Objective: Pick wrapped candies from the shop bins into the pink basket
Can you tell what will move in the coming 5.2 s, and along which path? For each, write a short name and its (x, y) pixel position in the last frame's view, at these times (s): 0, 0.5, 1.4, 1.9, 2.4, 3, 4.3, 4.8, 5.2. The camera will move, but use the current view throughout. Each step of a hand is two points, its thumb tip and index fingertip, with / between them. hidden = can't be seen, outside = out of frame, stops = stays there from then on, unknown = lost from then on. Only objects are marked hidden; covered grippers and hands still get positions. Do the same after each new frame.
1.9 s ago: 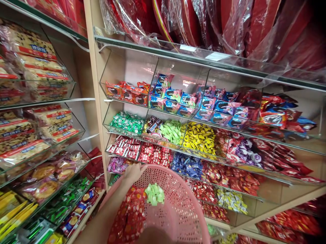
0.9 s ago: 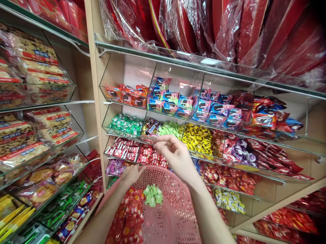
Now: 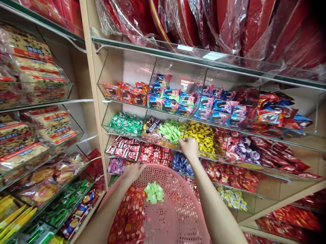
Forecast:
pink perforated plastic basket: (155, 211) (155, 214) (154, 212) (153, 207) (152, 205) (152, 207) (154, 213) stops
light green wrapped candy: (180, 141) (156, 184) hidden hidden hidden hidden hidden hidden hidden
light green wrapped candy: hidden hidden hidden hidden hidden (174, 135) (147, 199) stops
right hand: (181, 140)/(180, 145) (158, 180)/(161, 186) (163, 188)/(167, 193) (175, 139)/(176, 139) (174, 138)/(177, 137) (173, 138)/(176, 138) (148, 205)/(151, 196) (150, 204)/(150, 199) (147, 206)/(147, 209)

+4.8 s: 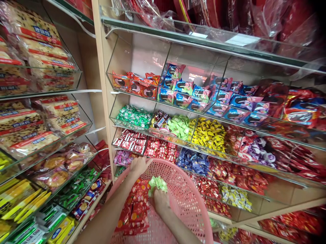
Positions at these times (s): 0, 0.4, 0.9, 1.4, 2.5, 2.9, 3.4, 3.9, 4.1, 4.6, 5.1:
pink perforated plastic basket: (159, 206) (160, 207) (161, 208) (161, 207) (159, 199) (159, 200) (158, 201) (159, 203) (159, 201) (159, 200) (158, 203)
light green wrapped candy: hidden hidden hidden hidden (178, 130) (184, 129) (159, 183) (157, 190) (159, 179) hidden hidden
right hand: (155, 197)/(155, 191) (152, 198)/(152, 200) (153, 196)/(153, 201) (153, 194)/(156, 200) (180, 133)/(178, 135) (184, 131)/(182, 132) (159, 179)/(160, 184) (155, 187)/(159, 194) (159, 177)/(161, 185) (181, 134)/(183, 136) (181, 136)/(182, 136)

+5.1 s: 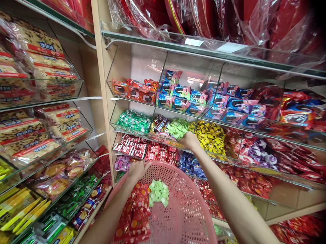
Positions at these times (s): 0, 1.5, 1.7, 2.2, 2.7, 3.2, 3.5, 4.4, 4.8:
light green wrapped candy: hidden hidden hidden hidden (189, 136) (163, 185) (161, 190) hidden hidden
right hand: (181, 140)/(182, 140) (183, 141)/(186, 146) (184, 136)/(187, 137) (188, 136)/(187, 138) (190, 136)/(189, 139) (161, 185)/(167, 192) (162, 189)/(166, 195) (177, 137)/(183, 136) (177, 137)/(181, 140)

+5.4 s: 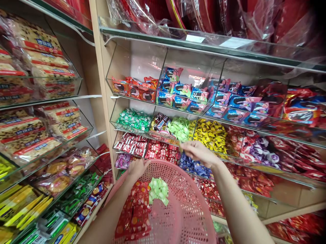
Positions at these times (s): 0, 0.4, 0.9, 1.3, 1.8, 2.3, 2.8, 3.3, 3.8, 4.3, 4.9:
light green wrapped candy: (180, 147) (163, 184) hidden hidden hidden hidden hidden hidden hidden hidden hidden
light green wrapped candy: hidden hidden hidden hidden hidden hidden (185, 129) (169, 156) (157, 178) hidden hidden
right hand: (180, 146)/(183, 153) (163, 190)/(165, 188) (166, 164)/(169, 167) unknown

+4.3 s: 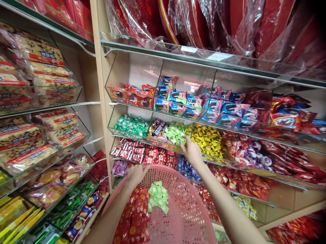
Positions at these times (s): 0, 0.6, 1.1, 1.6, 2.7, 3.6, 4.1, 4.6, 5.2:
pink perforated plastic basket: (159, 212) (159, 215) (159, 217) (158, 214) (158, 215) (158, 219) (159, 216) (161, 210) (160, 211)
light green wrapped candy: (183, 140) (182, 140) (164, 185) hidden hidden hidden hidden hidden hidden
light green wrapped candy: hidden hidden hidden hidden (182, 139) (165, 191) (164, 195) hidden hidden
right hand: (181, 143)/(182, 139) (183, 140)/(183, 142) (165, 181)/(166, 187) (163, 171)/(164, 176) (180, 140)/(183, 140) (166, 191)/(169, 197) (165, 195)/(166, 202) (171, 176)/(171, 183) (172, 144)/(175, 146)

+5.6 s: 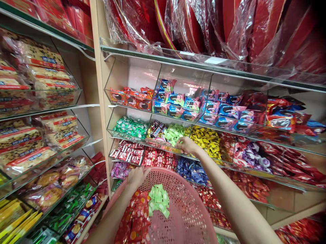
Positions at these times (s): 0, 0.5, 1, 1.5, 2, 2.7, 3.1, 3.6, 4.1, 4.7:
light green wrapped candy: (179, 142) (164, 177) (164, 191) hidden hidden hidden hidden hidden hidden hidden
right hand: (172, 146)/(177, 146) (165, 178)/(167, 181) (164, 186)/(168, 195) (181, 147)/(182, 152) unknown

